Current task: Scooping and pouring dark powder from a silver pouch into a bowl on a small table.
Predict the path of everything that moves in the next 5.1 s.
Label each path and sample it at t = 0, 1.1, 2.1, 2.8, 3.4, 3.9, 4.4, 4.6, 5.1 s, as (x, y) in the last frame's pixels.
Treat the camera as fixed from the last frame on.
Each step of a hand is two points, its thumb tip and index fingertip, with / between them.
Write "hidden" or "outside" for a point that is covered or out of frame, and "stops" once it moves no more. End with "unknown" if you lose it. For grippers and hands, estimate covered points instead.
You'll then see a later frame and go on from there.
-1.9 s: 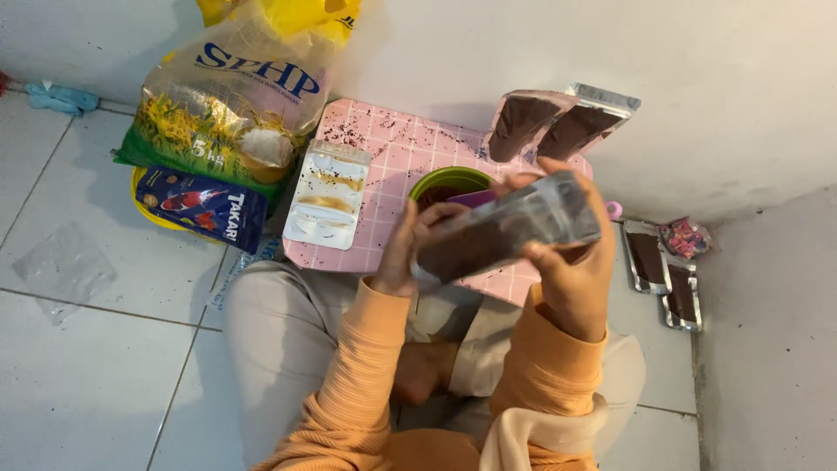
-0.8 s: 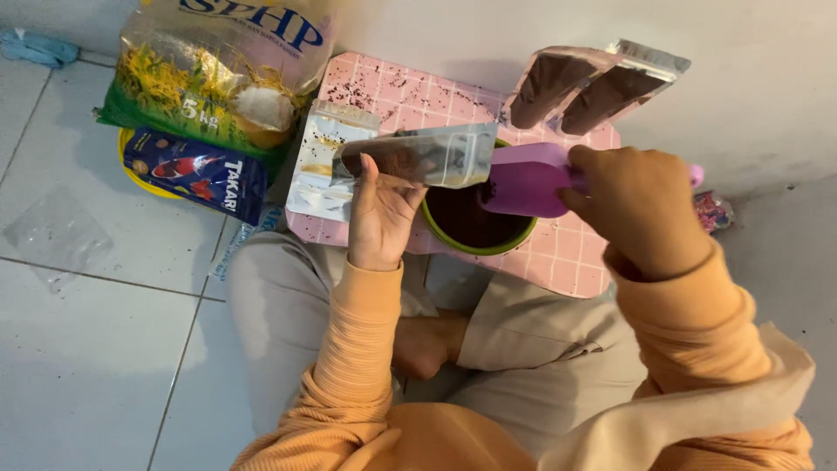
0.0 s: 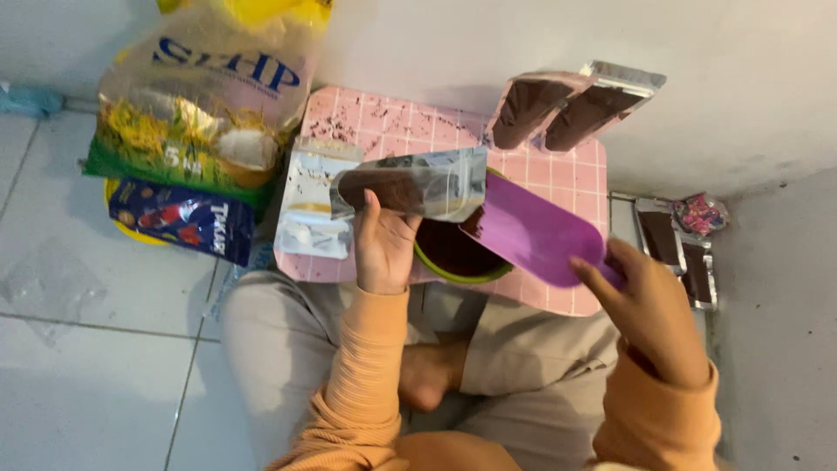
silver zip pouch with dark powder: (412, 186) (418, 198) (416, 200) (417, 202) (415, 203) (413, 201) (412, 202) (408, 201) (396, 199)
purple plastic scoop: (543, 235) (574, 246) (571, 244) (571, 243) (564, 244) (570, 238) (564, 236) (596, 215) (496, 236)
left hand: (370, 195)/(381, 181) (390, 212)/(381, 177) (391, 213)/(381, 180) (391, 216)/(377, 183) (389, 217)/(380, 185) (386, 215)/(376, 184) (387, 219)/(377, 190) (381, 216)/(387, 200) (369, 207)/(360, 186)
right hand: (571, 266)/(611, 287) (620, 297)/(639, 321) (617, 298)/(640, 327) (617, 293)/(641, 332) (610, 291)/(637, 324) (617, 282)/(649, 323) (604, 282)/(639, 314) (653, 268)/(671, 297) (520, 247)/(545, 245)

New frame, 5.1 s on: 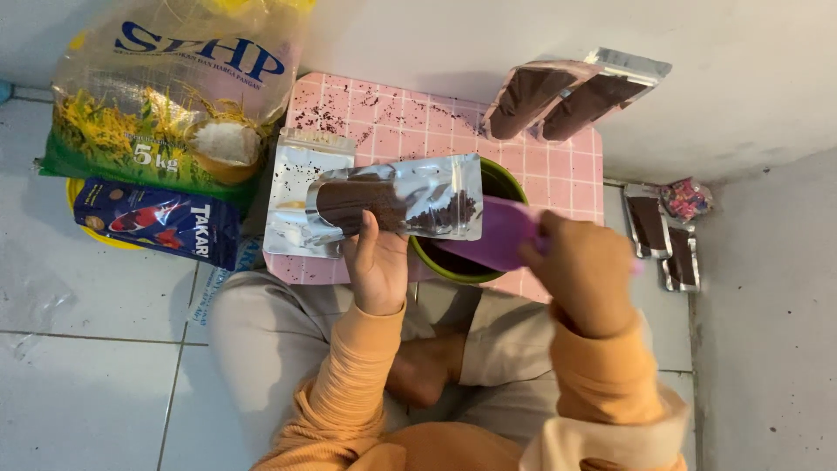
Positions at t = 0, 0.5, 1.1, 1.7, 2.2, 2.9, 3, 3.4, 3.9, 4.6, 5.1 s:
silver zip pouch with dark powder: (396, 200) (395, 201) (406, 205) stops
purple plastic scoop: (500, 235) (555, 236) (578, 236) (577, 239) (576, 240) (573, 247) (570, 247) (576, 250) (574, 251) (578, 239) (569, 243)
left hand: (367, 210)/(357, 187) (373, 219)/(355, 193) (378, 222)/(370, 191) (386, 227)/(366, 192) (387, 226)/(367, 189) (393, 227)/(377, 188) (392, 226)/(374, 187) stops
right hand: (523, 246)/(549, 243) (592, 262)/(608, 276) (626, 283)/(639, 291) (623, 284)/(641, 296) (617, 285)/(641, 305) (613, 290)/(619, 294) (613, 295)/(615, 297) (625, 294)/(651, 308) (623, 296)/(662, 315) (632, 283)/(669, 315) (620, 284)/(649, 315)

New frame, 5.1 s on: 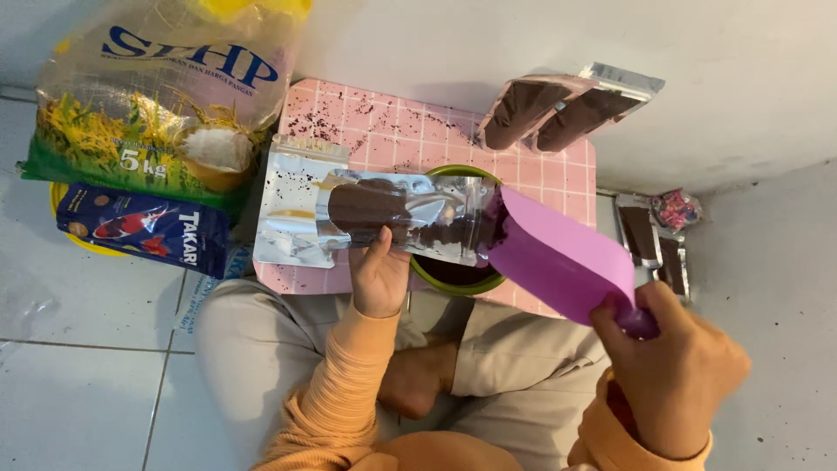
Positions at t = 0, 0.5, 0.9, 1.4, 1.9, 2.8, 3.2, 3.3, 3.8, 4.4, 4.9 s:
silver zip pouch with dark powder: (407, 215) (407, 215) (402, 214) (385, 208) (382, 204) (394, 214) (397, 218) stops
purple plastic scoop: (565, 256) (566, 255) (572, 254) (518, 245) (525, 238) (567, 247) (570, 251) (568, 251) (571, 256) (571, 247) (562, 254)
left hand: (387, 234)/(366, 196) (387, 234)/(369, 196) (383, 233)/(365, 196) (364, 231)/(344, 198) (351, 224)/(345, 197) (375, 240)/(354, 206) (378, 242)/(360, 208) (381, 244)/(363, 210) (381, 244)/(358, 209) (379, 243)/(371, 217) (383, 241)/(362, 209)
right hand: (615, 298)/(644, 330) (613, 294)/(646, 329) (617, 298)/(656, 326) (558, 264)/(582, 279) (555, 265)/(585, 273) (616, 288)/(652, 317) (618, 295)/(652, 317) (615, 295)/(649, 319) (624, 298)/(658, 324) (628, 288)/(660, 320) (616, 293)/(648, 321)

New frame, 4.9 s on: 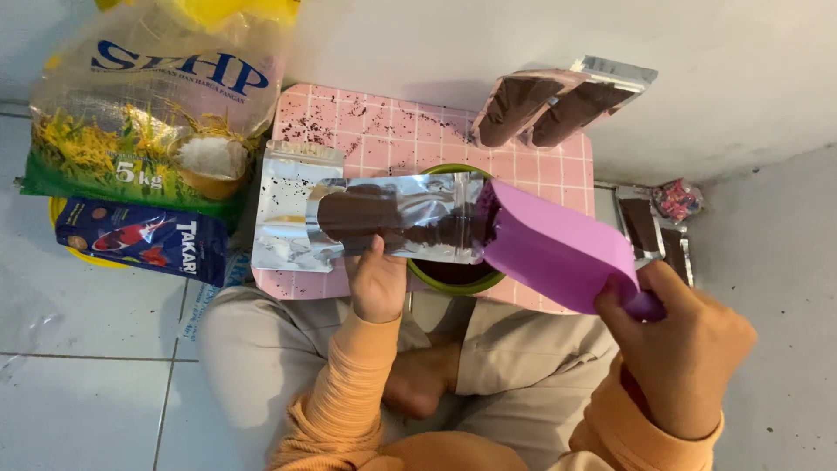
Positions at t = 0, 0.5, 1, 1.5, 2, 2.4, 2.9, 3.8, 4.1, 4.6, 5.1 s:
silver zip pouch with dark powder: (398, 217) (395, 206) (391, 200) (398, 200) (388, 211) (388, 211) (387, 212) (377, 215) (389, 216) stops
purple plastic scoop: (560, 249) (580, 239) (512, 241) (523, 237) (576, 235) (559, 242) (563, 236) (529, 222) (570, 229) (563, 246) (563, 246)
left hand: (379, 243)/(357, 212) (390, 231)/(352, 196) (379, 213)/(377, 197) (406, 226)/(375, 185) (398, 225)/(369, 208) (404, 230)/(358, 201) (404, 230)/(357, 202) (393, 229)/(359, 204) (403, 235)/(361, 204) stops
right hand: (616, 286)/(649, 314) (630, 282)/(667, 315) (545, 263)/(575, 262) (549, 265)/(574, 266) (628, 280)/(654, 308) (615, 281)/(651, 318) (618, 280)/(659, 312) (573, 240)/(589, 267) (623, 265)/(632, 281) (626, 279)/(648, 313) (623, 281)/(653, 313)

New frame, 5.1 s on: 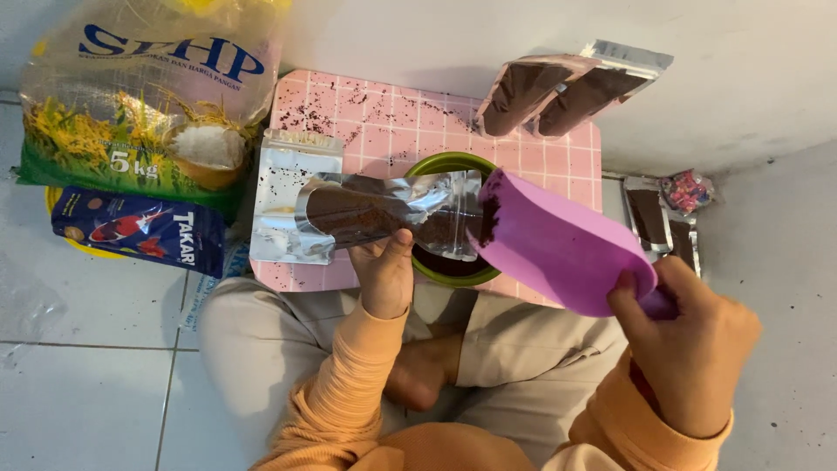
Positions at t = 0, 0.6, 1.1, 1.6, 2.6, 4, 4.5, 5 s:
silver zip pouch with dark powder: (391, 212) (390, 211) (386, 207) (390, 208) (387, 207) (388, 207) (405, 200) (469, 207)
purple plastic scoop: (569, 243) (569, 239) (544, 235) (491, 235) (558, 237) (580, 234) (731, 422) (731, 422)
left hand: (408, 233)/(364, 198) (407, 233)/(359, 199) (397, 226)/(354, 202) (396, 227)/(363, 197) (399, 228)/(359, 206) (400, 227)/(358, 198) (403, 222)/(381, 193) (449, 215)/(449, 213)
right hand: (630, 281)/(662, 315) (632, 282)/(664, 318) (606, 256)/(622, 275) (520, 243)/(541, 248) (620, 271)/(654, 308) (651, 274)/(678, 309) (572, 191)/(549, 171) (509, 256)/(555, 168)

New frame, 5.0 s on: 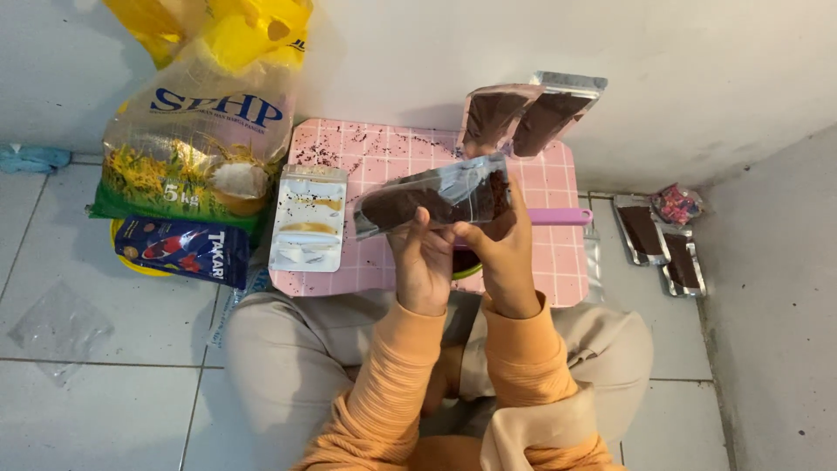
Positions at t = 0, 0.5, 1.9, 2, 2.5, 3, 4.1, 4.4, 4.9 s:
silver zip pouch with dark powder: (434, 199) (481, 171) (493, 214) (503, 218) (478, 188) (492, 193) (457, 199) (461, 205) (470, 229)
left hand: (427, 215)/(427, 214) (385, 203)/(435, 185) (465, 271)/(468, 240) (437, 245)/(478, 231) (440, 244)/(439, 210) (435, 225)/(436, 209) (408, 217)/(413, 205) (406, 217)/(414, 209) (429, 224)/(438, 229)
right hand: (453, 219)/(487, 155) (476, 183)/(530, 126) (476, 249)/(490, 158) (495, 252)/(490, 169) (504, 232)/(504, 199) (520, 222)/(504, 218) (484, 243)/(478, 251) (480, 254)/(486, 231) (459, 276)/(463, 180)

